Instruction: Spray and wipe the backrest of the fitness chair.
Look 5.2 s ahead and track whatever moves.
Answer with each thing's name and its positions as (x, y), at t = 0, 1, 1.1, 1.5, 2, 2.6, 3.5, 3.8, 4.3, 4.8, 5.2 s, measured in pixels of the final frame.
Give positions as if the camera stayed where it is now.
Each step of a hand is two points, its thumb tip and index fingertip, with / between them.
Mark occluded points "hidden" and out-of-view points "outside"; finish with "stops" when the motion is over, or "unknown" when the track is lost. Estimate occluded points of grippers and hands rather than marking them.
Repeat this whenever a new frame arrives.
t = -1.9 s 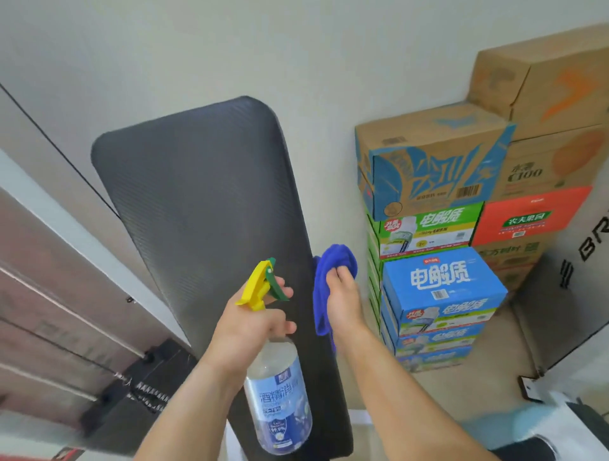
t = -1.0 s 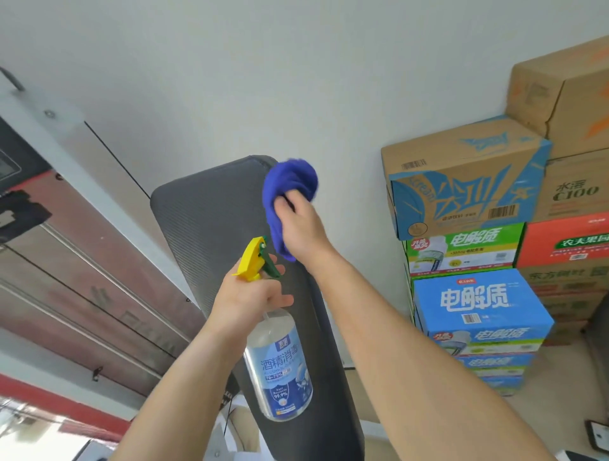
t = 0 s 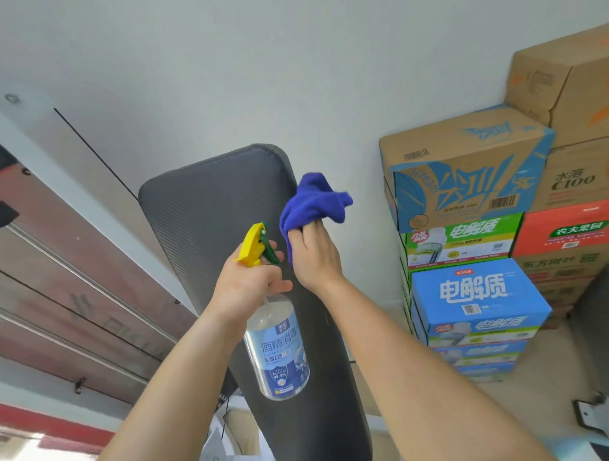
clear spray bottle with yellow trigger head: (274, 325) (315, 439) (303, 440) (291, 447) outside outside outside outside outside outside outside
blue cleaning cloth: (312, 206) (359, 321) (337, 292) (364, 377) (379, 412) (414, 427) (369, 390) (370, 390) (373, 424) (357, 421) (292, 410)
left hand: (277, 283)/(280, 251) (328, 394)/(325, 362) (317, 396)/(315, 366) (305, 410)/(304, 379) (340, 434)/(336, 402) (389, 452)/(378, 429) outside/(338, 443) outside/(332, 444) outside/(328, 451) outside outside
right hand: (293, 223)/(292, 219) (345, 327)/(339, 319) (324, 307)/(321, 292) (349, 381)/(343, 383) (370, 434)/(369, 445) (413, 434)/(411, 444) (364, 417)/(357, 421) (363, 407)/(355, 410) (371, 436)/(365, 429) (340, 449)/(343, 432) (297, 426)/(283, 409)

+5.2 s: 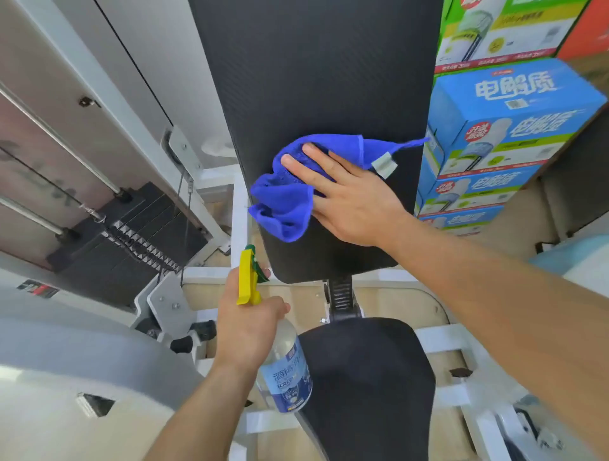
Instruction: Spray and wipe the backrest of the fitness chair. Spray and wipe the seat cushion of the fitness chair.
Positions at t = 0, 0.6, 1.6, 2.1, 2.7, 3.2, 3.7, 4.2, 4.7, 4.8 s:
clear spray bottle with yellow trigger head: (280, 348) (280, 365) (277, 342) (256, 399) outside outside outside outside outside outside
blue cleaning cloth: (309, 181) (296, 224) (345, 247) (297, 247) (403, 343) (398, 422) (341, 369) outside (309, 341) (311, 347)
left hand: (286, 306)/(273, 277) (287, 329)/(274, 293) (286, 319)/(296, 285) (268, 370)/(285, 333) outside/(315, 458) outside outside outside/(303, 438) outside/(282, 449) outside/(284, 451)
right hand: (316, 203)/(292, 182) (307, 239)/(275, 229) (335, 254)/(318, 244) (302, 253)/(279, 250) (410, 318)/(404, 316) (395, 393)/(376, 397) (333, 367)/(322, 347) outside (288, 347)/(282, 331) (289, 355)/(283, 338)

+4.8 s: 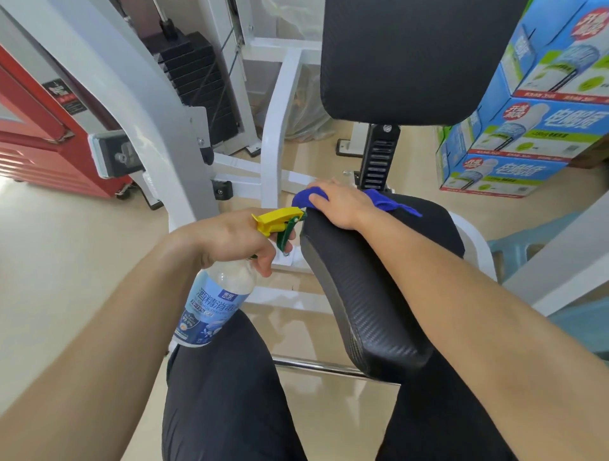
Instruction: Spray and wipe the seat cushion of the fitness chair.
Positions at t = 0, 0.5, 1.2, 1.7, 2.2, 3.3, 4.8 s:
clear spray bottle with yellow trigger head: (226, 282) (281, 250) (309, 225) (300, 235) (292, 237) (295, 221) (298, 219)
blue cleaning cloth: (335, 200) (422, 224) (410, 223) (404, 197) (430, 248) (403, 202) (418, 205)
left hand: (271, 271)/(293, 246) (322, 247)/(349, 226) (356, 225)/(370, 209) (346, 235)/(360, 221) (337, 242)/(355, 231) (339, 223)/(350, 217) (341, 219)/(360, 212)
right hand: (311, 196)/(307, 188) (428, 236)/(417, 216) (400, 247)/(374, 241) (394, 216)/(368, 210) (437, 266)/(411, 254) (362, 213)/(348, 208) (407, 203)/(397, 203)

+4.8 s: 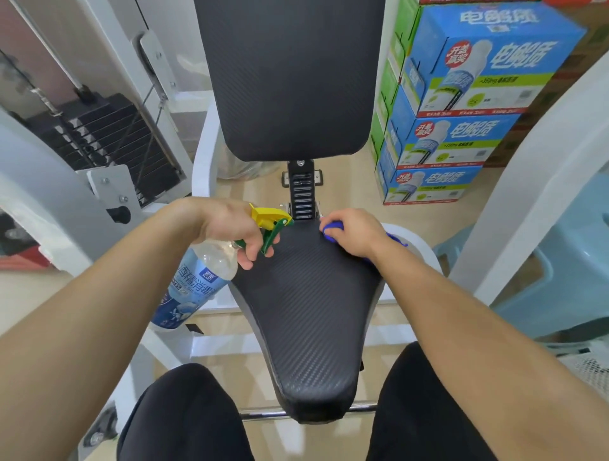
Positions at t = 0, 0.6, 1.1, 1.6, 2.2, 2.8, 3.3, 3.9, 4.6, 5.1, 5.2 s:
clear spray bottle with yellow trigger head: (207, 268) (160, 405) (194, 419) (194, 456) (164, 423) (156, 397) (157, 381) (172, 345) (188, 311) (189, 321) (186, 323)
blue cleaning cloth: (339, 230) (285, 257) (297, 258) (299, 257) (253, 266) (270, 287) (270, 231) (253, 244) (277, 228) (255, 239) (238, 251)
left hand: (252, 260)/(274, 249) (191, 370)/(210, 327) (207, 380)/(224, 346) (210, 418)/(235, 378) (175, 388)/(199, 341) (168, 363)/(188, 324) (170, 346)/(184, 310) (177, 315)/(191, 287) (202, 292)/(220, 272) (203, 299)/(214, 274) (199, 302)/(208, 274)
right hand: (328, 230)/(320, 231) (247, 247)/(239, 244) (251, 242)/(245, 242) (252, 240)/(246, 240) (203, 281)/(206, 277) (236, 344)/(238, 343) (232, 239)/(235, 235) (221, 267)/(222, 261) (264, 219)/(264, 213) (232, 239)/(234, 244) (222, 252)/(222, 258)

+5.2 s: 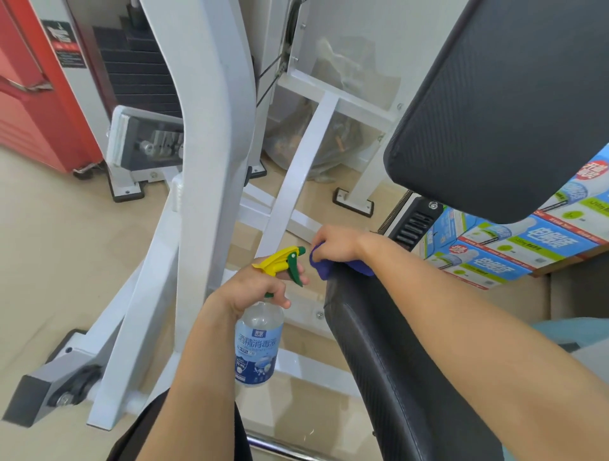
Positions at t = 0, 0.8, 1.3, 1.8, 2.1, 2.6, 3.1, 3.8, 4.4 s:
clear spray bottle with yellow trigger head: (261, 323) (286, 287) (392, 272) (485, 283) (543, 324) (565, 333) (575, 317) outside (523, 413)
blue cleaning cloth: (335, 265) (395, 260) (479, 322) (492, 350) (565, 340) (596, 277) outside (552, 281) (466, 290)
left hand: (284, 305)/(301, 278) (320, 274)/(338, 246) (429, 272)/(448, 263) (531, 270)/(542, 256) (578, 299)/(583, 274) (595, 302)/outside outside (596, 259)/(557, 248) (488, 273)/(495, 284)
right hand: (316, 258)/(314, 264) (393, 256)/(386, 247) (481, 318)/(467, 320) (507, 341)/(496, 337) (591, 339)/(575, 323) (597, 266)/(590, 249) (595, 240)/(575, 231) outside (535, 337)/(493, 340)

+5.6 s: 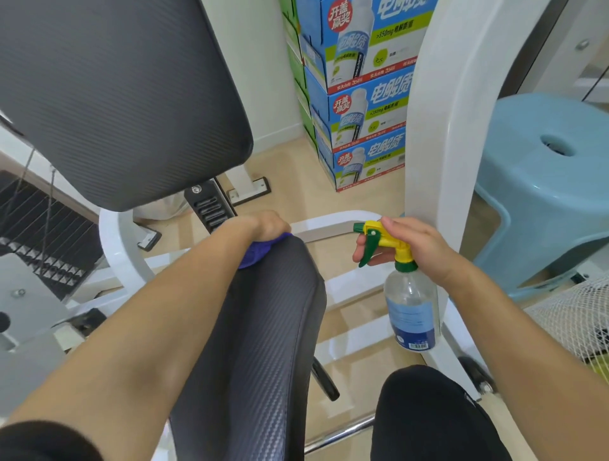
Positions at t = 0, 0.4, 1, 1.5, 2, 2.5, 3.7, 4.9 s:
clear spray bottle with yellow trigger head: (408, 290) (387, 290) (396, 314) (409, 363) outside outside outside outside
blue cleaning cloth: (261, 249) (277, 245) (304, 285) (321, 294) (293, 434) (220, 346) (321, 331) outside
left hand: (290, 231)/(281, 238) (302, 238)/(297, 247) (339, 333)/(322, 337) (339, 288)/(327, 292) outside (209, 331)/(220, 317) (310, 330)/(313, 332) outside
right hand: (379, 217)/(357, 241) (363, 215)/(342, 239) (367, 234)/(348, 255) (404, 265)/(371, 284) (393, 355)/(357, 366) (384, 390)/(363, 427) outside outside

